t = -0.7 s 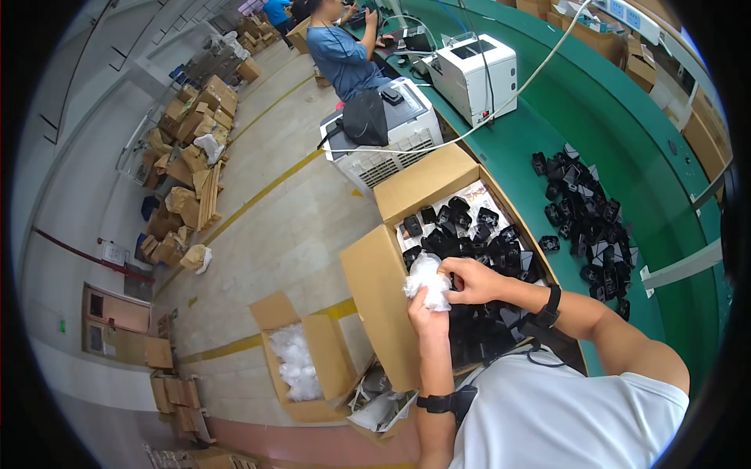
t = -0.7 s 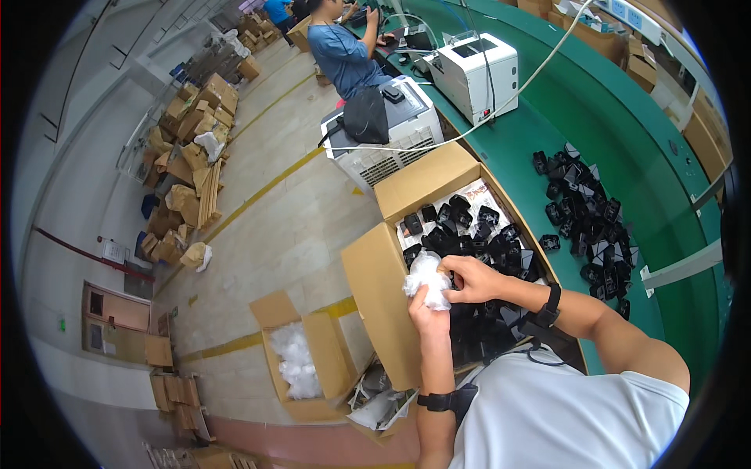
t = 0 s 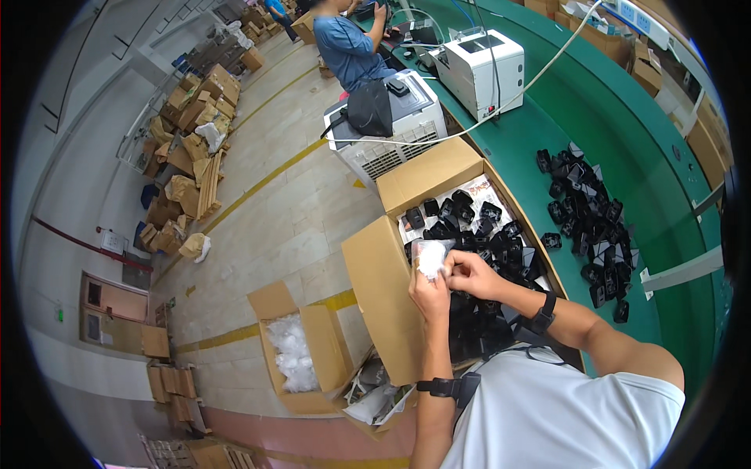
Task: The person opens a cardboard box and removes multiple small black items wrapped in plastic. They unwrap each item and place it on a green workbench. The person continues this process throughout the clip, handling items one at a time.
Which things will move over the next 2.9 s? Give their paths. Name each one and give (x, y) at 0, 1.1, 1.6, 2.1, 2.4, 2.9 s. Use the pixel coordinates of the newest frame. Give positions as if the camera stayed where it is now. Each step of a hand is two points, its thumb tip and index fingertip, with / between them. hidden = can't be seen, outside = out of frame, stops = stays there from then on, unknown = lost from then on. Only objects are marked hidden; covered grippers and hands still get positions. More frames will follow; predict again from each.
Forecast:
crumpled wad of clear plastic bags: (431, 259) (423, 244) (425, 248) (422, 241) (445, 233) (437, 262)
left hand: (437, 267)/(423, 253) (421, 265)/(418, 240) (424, 261)/(419, 252) (415, 261)/(421, 239) (452, 260)/(448, 240) (431, 270)/(430, 264)
right hand: (445, 281)/(448, 276) (439, 262)/(446, 257) (442, 268)/(443, 258) (438, 267)/(445, 261) (448, 252)/(468, 251) (444, 269)/(464, 267)

